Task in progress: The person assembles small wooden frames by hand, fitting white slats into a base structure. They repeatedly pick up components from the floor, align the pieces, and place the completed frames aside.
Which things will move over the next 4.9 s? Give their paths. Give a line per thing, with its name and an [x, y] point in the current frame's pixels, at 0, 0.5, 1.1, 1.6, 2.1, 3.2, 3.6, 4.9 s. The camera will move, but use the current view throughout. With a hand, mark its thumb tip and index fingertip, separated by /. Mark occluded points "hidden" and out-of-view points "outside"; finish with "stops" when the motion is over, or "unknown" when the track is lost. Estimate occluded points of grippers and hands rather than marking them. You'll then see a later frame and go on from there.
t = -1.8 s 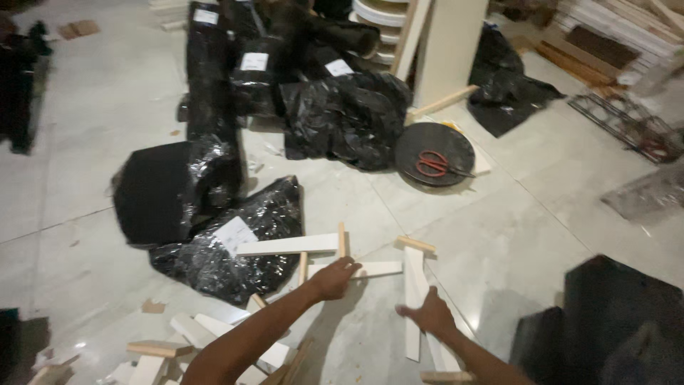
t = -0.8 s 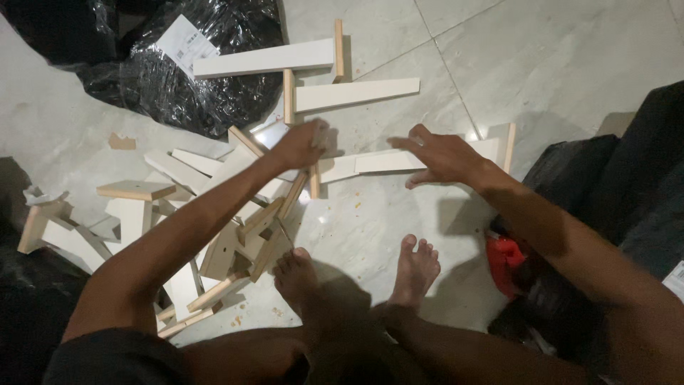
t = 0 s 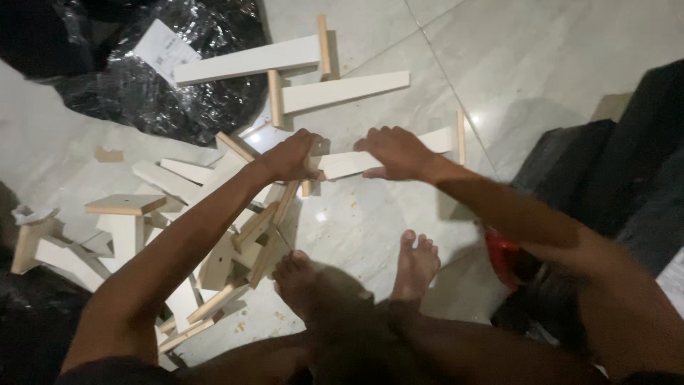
white tapered leg with wooden base: [358, 164] [345, 172] [345, 172] [359, 172] [407, 46] [421, 47] [435, 64] [357, 75]
white tapered leg with wooden base: [406, 149] [390, 160] [390, 160] [397, 156] [449, 59] [433, 79] [442, 86] [334, 97]
white tapered leg with wooden base: [337, 90] [316, 105] [353, 165] [356, 165] [413, 28] [443, 47] [459, 57] [361, 68]
white tapered leg with wooden base: [259, 59] [259, 59] [259, 59] [259, 59] [266, 58] [333, 93] [357, 131] [357, 93]
left hand: [325, 179]/[323, 142] [277, 103]/[263, 92] [317, 161]/[312, 142] [292, 126]/[290, 111] [237, 92]/[214, 51] [306, 133]/[306, 117] [321, 90]/[329, 88] [366, 100]/[362, 109]
right hand: [364, 174]/[358, 148] [352, 117]/[345, 91] [388, 172]/[379, 146] [388, 174]/[377, 148] [432, 72]/[441, 39] [423, 81]/[418, 81] [445, 93]/[446, 88] [364, 99]/[388, 86]

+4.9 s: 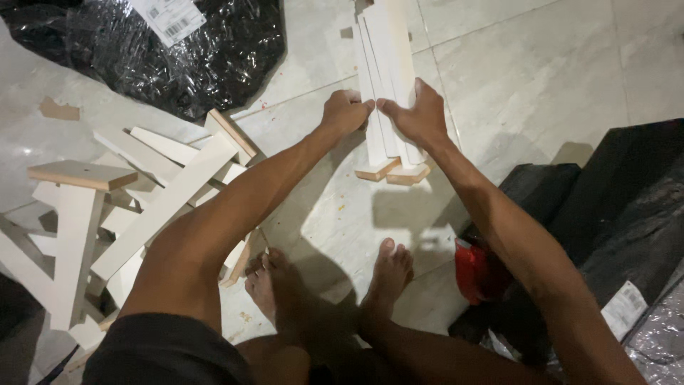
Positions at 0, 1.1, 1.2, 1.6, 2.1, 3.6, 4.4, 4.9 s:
white tapered leg with wooden base: [385, 80] [426, 75] [432, 73] [461, 63] [440, 68] [414, 67] [424, 43] [411, 53]
white tapered leg with wooden base: [391, 102] [410, 91] [415, 90] [439, 87] [423, 85] [433, 83] [443, 70] [437, 87]
white tapered leg with wooden base: [400, 75] [438, 81] [444, 74] [476, 64] [455, 70] [457, 72] [470, 49] [467, 68]
white tapered leg with wooden base: [371, 96] [395, 86] [399, 84] [394, 74] [375, 75] [397, 72] [404, 57] [392, 61]
left hand: [374, 105]/[366, 113] [414, 98]/[396, 83] [417, 98]/[397, 79] [397, 72]/[401, 38] [362, 6]/[389, 61] [437, 28]/[410, 6] [451, 38]/[426, 16] [445, 35]/[425, 18]
right hand: [380, 104]/[403, 96] [398, 105]/[397, 94] [405, 106]/[402, 95] [439, 100]/[430, 74] [417, 95]/[419, 71] [422, 78]/[411, 82] [433, 60]/[434, 55] [425, 99]/[427, 85]

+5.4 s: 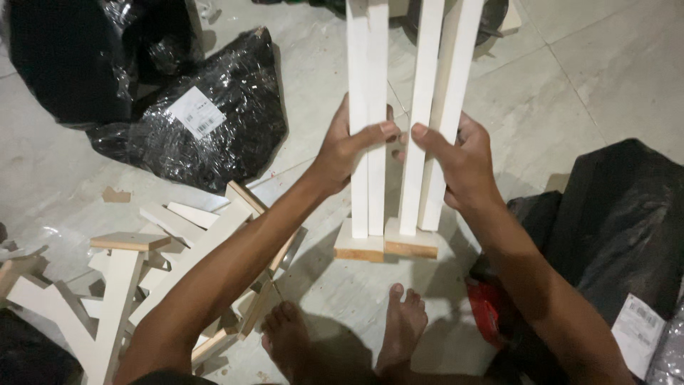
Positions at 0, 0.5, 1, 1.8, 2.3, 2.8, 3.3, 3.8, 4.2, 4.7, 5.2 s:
white tapered leg with wooden base: [377, 112] [384, 115] [392, 112] [410, 108] [407, 115] [419, 111] [344, 164] [338, 184] [343, 189] [341, 188] [337, 186]
white tapered leg with wooden base: [420, 128] [424, 130] [423, 127] [437, 124] [426, 130] [433, 125] [346, 185] [344, 198] [351, 197] [348, 197] [345, 193]
white tapered leg with wooden base: [451, 107] [455, 101] [452, 103] [471, 100] [466, 95] [482, 70] [425, 124] [363, 169] [365, 159] [355, 174] [346, 174]
white tapered leg with wooden base: [359, 123] [366, 124] [372, 122] [387, 124] [387, 127] [394, 130] [342, 191] [337, 205] [342, 203] [340, 203] [337, 199]
left hand: [397, 126]/[385, 105] [391, 101]/[386, 101] [391, 86]/[391, 85] [430, 115]/[415, 76] [426, 134]/[410, 87] [430, 144]/[402, 103] [357, 167]/[334, 156] [345, 160]/[326, 173] [341, 159]/[328, 169] [347, 159]/[336, 167] [338, 159]/[335, 170]
right hand: [410, 128]/[417, 121] [411, 127]/[419, 116] [409, 122]/[423, 115] [432, 106]/[438, 103] [433, 121]/[427, 93] [451, 120]/[450, 95] [410, 134]/[422, 137] [353, 180]/[375, 168] [371, 163]/[354, 177] [341, 163]/[349, 170] [343, 162]/[355, 163]

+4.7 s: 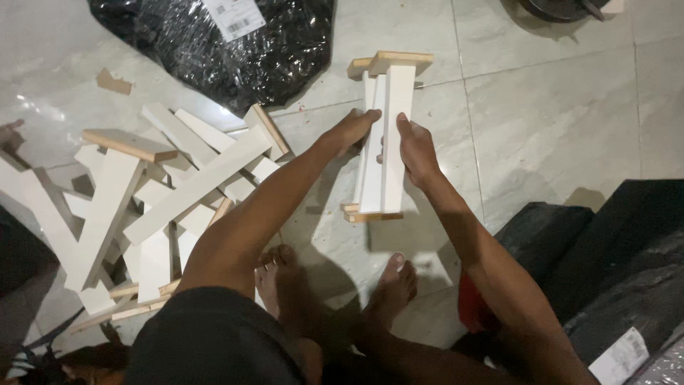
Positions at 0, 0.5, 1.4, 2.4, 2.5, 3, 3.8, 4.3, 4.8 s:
white tapered leg with wooden base: [369, 139] [365, 135] [371, 128] [387, 131] [397, 131] [403, 129] [395, 126] [454, 108] [482, 66]
white tapered leg with wooden base: [373, 150] [370, 145] [374, 138] [388, 145] [401, 142] [404, 140] [395, 136] [450, 123] [476, 79]
white tapered leg with wooden base: [397, 128] [388, 127] [390, 122] [385, 124] [391, 127] [392, 130] [388, 122] [404, 106] [422, 77]
white tapered leg with wooden base: [363, 154] [361, 149] [365, 143] [372, 151] [387, 152] [388, 149] [381, 141] [414, 127] [435, 95]
left hand: [387, 108]/[368, 113] [377, 106]/[366, 116] [375, 106]/[365, 117] [396, 100]/[361, 104] [390, 97]/[357, 102] [402, 106]/[367, 88] [392, 108]/[366, 85] [378, 88]/[387, 96] [430, 67]/[397, 54]
right hand: [389, 112]/[388, 122] [395, 112]/[399, 116] [397, 113]/[396, 106] [369, 126]/[388, 116] [369, 132]/[390, 104] [370, 165]/[389, 107] [366, 214]/[376, 183] [391, 145]/[400, 142] [380, 111]/[395, 106]

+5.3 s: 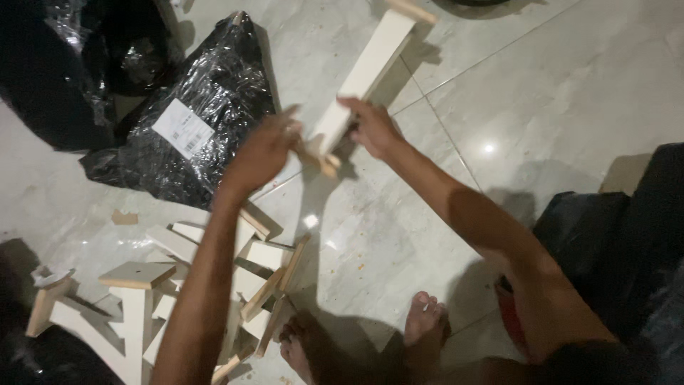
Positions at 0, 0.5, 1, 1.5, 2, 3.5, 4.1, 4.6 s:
white tapered leg with wooden base: [369, 86] [324, 47] [297, 76] [250, 126] [250, 126] hidden hidden hidden
white tapered leg with wooden base: [360, 94] [319, 45] [292, 75] [246, 125] [246, 125] hidden hidden hidden
white tapered leg with wooden base: [363, 75] [325, 33] [314, 43] [300, 56] hidden hidden hidden hidden
white tapered leg with wooden base: [361, 101] [325, 54] [308, 73] [281, 103] [281, 103] hidden hidden hidden
white tapered leg with wooden base: [219, 262] [219, 262] [219, 262] [215, 272] [300, 180] [380, 190] [378, 190] [385, 190]
white tapered leg with wooden base: hidden [221, 332] [221, 332] [211, 342] outside [355, 189] stops
left hand: [290, 132]/[301, 113] [147, 328]/[144, 300] [177, 362]/[172, 337] [234, 329]/[214, 314] outside [300, 205]/[293, 199] [305, 205]/[287, 182] [298, 200]/[287, 172]
right hand: [327, 94]/[337, 96] [341, 20]/[346, 40] [348, 49]/[332, 68] [244, 256]/[209, 244] [305, 206]/[299, 174] [428, 192]/[414, 163] [418, 209]/[432, 140] [435, 210]/[436, 153]

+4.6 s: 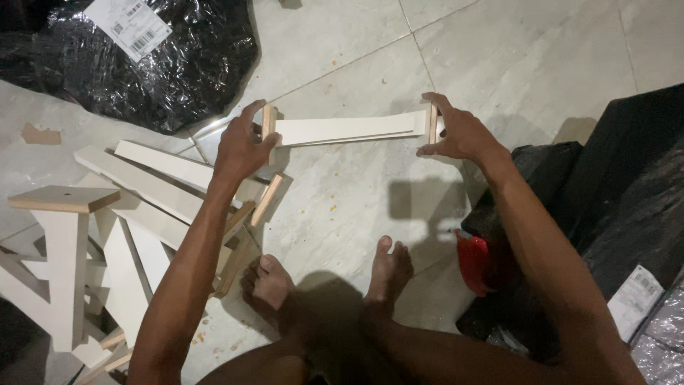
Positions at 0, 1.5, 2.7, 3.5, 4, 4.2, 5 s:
white tapered leg with wooden base: hidden [364, 170] [388, 128] [378, 125] [366, 123] [368, 122] [377, 121]
left hand: [276, 135]/[264, 103] [313, 196]/[310, 166] [331, 144]/[338, 119] [342, 117]/[333, 111] [273, 118]/[269, 117] [283, 121]/[272, 118] [359, 143]/[355, 115]
right hand: [420, 154]/[426, 96] [429, 169]/[403, 150] [440, 143]/[451, 134] [422, 95]/[435, 81] [429, 101]/[438, 98] [429, 102]/[439, 99] [437, 99]/[435, 122]

